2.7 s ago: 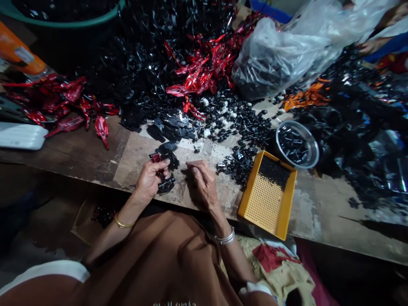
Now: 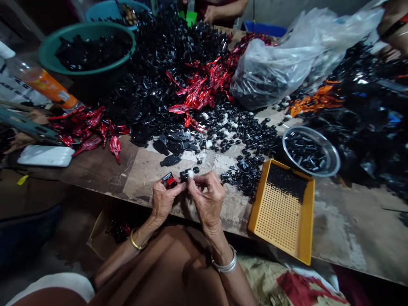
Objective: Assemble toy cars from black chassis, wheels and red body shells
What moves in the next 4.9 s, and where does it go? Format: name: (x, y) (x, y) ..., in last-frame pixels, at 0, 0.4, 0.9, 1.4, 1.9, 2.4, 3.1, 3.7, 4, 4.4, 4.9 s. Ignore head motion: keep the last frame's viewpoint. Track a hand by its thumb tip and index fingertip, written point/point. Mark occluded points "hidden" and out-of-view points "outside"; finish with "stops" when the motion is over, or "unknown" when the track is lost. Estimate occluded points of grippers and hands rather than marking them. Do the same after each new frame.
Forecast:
red and black toy car: (170, 182) (171, 183) (171, 184) (176, 188) (182, 190) (178, 192) (174, 190) (175, 182) stops
wheel axle with white gearbox: (190, 173) (190, 174) (190, 174) (194, 178) (192, 173) (201, 183) (185, 180) hidden hidden hidden hidden
left hand: (185, 183)/(180, 184) (186, 182)/(181, 183) (186, 184)/(180, 185) (190, 190)/(185, 189) (194, 182)/(186, 181) (177, 181)/(180, 178) (173, 183)/(175, 177) (178, 187)/(180, 179) (180, 188)/(182, 180) (182, 187)/(185, 181) (182, 187)/(186, 179)
right hand: (192, 176)/(194, 184) (192, 178)/(194, 185) (192, 176)/(194, 178) (192, 180)/(194, 175) (194, 177)/(197, 177) (206, 187)/(204, 186) (187, 192)/(189, 179) (179, 192)/(178, 177) (179, 192)/(178, 177) (182, 194)/(181, 179) (183, 194)/(181, 179)

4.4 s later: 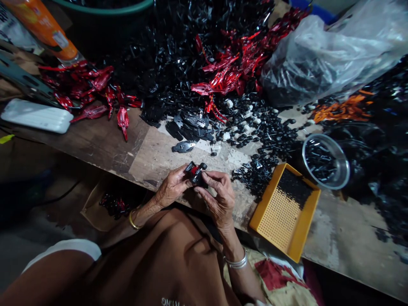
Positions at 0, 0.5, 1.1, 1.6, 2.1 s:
red and black toy car: (195, 173) (195, 172) (194, 170) (190, 166) (194, 179)
left hand: (200, 180)/(201, 174) (200, 180)/(202, 171) (196, 180)/(204, 167) (196, 169)/(201, 160) (198, 158)/(202, 162)
right hand: (198, 187)/(202, 173) (199, 187)/(203, 173) (195, 182)/(198, 167) (187, 176)/(188, 163) (212, 170)/(204, 173)

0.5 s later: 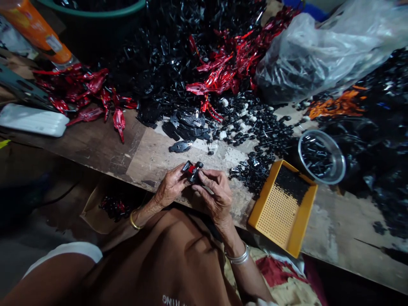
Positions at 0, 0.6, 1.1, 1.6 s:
left hand: (197, 179)/(199, 170) (193, 179)/(201, 166) (193, 168)/(198, 159) (195, 157)/(198, 161)
right hand: (196, 186)/(199, 171) (193, 182)/(195, 166) (185, 176)/(185, 163) (209, 169)/(201, 172)

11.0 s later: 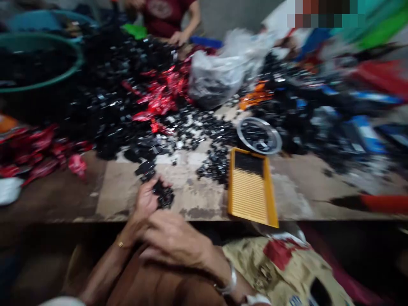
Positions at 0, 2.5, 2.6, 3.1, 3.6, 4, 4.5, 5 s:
red and black toy car: (162, 193) (189, 193) (187, 193) (190, 191) stops
orange electric screwdriver: (389, 204) hidden (384, 209) (357, 212) (336, 202) (327, 199) (324, 201) (329, 205)
left hand: (160, 176)/(158, 181) (196, 181)/(192, 183) stops

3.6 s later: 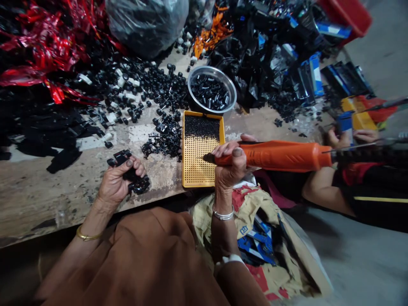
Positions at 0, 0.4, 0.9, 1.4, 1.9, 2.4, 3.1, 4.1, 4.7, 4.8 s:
red and black toy car: (129, 172) (129, 171) (129, 172) (129, 172) (144, 179) (144, 182) (144, 184) (140, 179) stops
orange electric screwdriver: (274, 156) (267, 155) (262, 158) (267, 160) (284, 192) (255, 197) (250, 213) (232, 218) (233, 221) (241, 216)
left hand: (137, 159)/(133, 162) (136, 160)/(133, 162) (136, 161)/(132, 162) (136, 161)/(133, 162) (155, 169)/(152, 167) (156, 174)/(153, 170) (151, 173)/(147, 171) (146, 162)/(142, 164) (148, 164)/(143, 164) (152, 170)/(149, 169)
right hand: (238, 147)/(236, 141) (238, 144)/(232, 133) (232, 145)/(225, 143) (234, 149)/(239, 146) (242, 183)/(237, 173) (197, 190)/(193, 191) (184, 196)/(179, 192) (182, 211)/(179, 210) (186, 209)/(187, 199) (196, 204)/(197, 194)

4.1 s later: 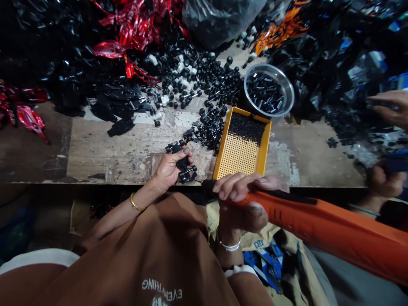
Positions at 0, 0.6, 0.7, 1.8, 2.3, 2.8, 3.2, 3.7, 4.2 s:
orange electric screwdriver: (316, 223) (307, 225) (316, 223) (330, 221) (329, 219) (304, 209) (292, 205) (312, 196) (374, 212)
left hand: (191, 148)/(186, 150) (195, 150)/(187, 150) (198, 156)/(191, 155) (199, 166)/(192, 160) (196, 153)/(189, 153) (195, 147)/(189, 152) (194, 148)/(190, 152) (196, 148)/(190, 152) (192, 143)/(185, 147)
right hand: (252, 200)/(241, 199) (252, 200)/(257, 190) (269, 198)/(275, 188) (273, 195)/(254, 193) (270, 190)/(270, 186) (237, 184)/(226, 185) (222, 179)/(213, 182) (239, 174)/(244, 175) (313, 175)/(300, 177)

